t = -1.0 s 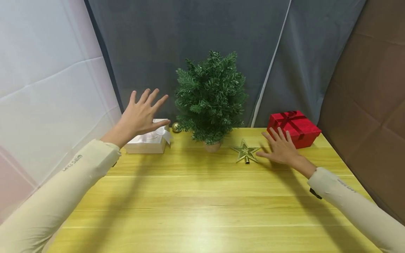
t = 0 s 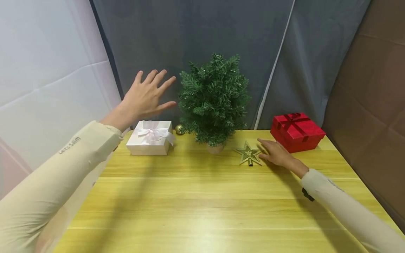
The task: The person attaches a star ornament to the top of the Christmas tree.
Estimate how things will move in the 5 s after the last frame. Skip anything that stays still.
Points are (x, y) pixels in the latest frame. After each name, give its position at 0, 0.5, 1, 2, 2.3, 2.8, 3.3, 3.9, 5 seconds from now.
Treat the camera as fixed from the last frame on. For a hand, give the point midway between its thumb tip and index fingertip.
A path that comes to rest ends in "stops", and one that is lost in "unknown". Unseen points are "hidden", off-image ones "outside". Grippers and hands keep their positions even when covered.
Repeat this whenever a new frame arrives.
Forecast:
gold star tree topper: (249, 154) (249, 154) (246, 154) (246, 149) (247, 148) (245, 147) (249, 142) (258, 125) (272, 99)
left hand: (167, 91) (170, 79) (179, 71) (195, 74) (195, 78) (195, 78) (195, 78) (197, 73) (194, 79)
right hand: (249, 147) (245, 149) (244, 150) (246, 148) (246, 145) (245, 142) (249, 135) (258, 120) (273, 93)

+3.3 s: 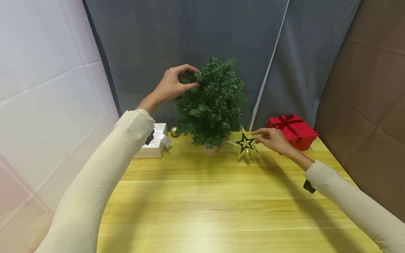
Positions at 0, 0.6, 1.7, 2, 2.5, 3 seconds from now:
gold star tree topper: (245, 143) (253, 127) (267, 101) (269, 95) (270, 83) (270, 71)
right hand: (245, 137) (254, 122) (268, 95) (271, 89) (273, 76) (274, 65)

